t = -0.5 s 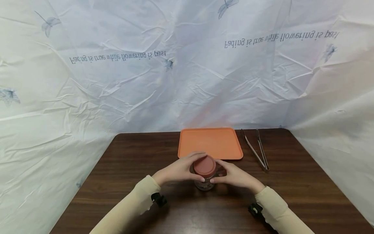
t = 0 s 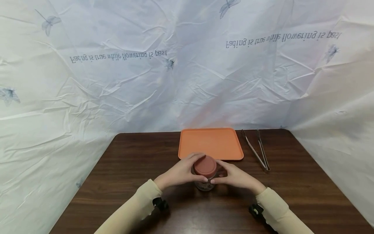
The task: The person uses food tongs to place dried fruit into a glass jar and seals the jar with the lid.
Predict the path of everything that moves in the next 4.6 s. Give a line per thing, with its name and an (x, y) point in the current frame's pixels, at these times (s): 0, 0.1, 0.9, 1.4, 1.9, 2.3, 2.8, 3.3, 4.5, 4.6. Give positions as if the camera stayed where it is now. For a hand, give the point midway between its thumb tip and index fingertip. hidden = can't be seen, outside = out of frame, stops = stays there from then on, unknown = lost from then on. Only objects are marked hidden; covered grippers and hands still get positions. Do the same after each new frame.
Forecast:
left hand: (208, 168) (207, 167) (199, 167) (205, 168) (203, 168) (201, 168) (201, 169) (205, 173) stops

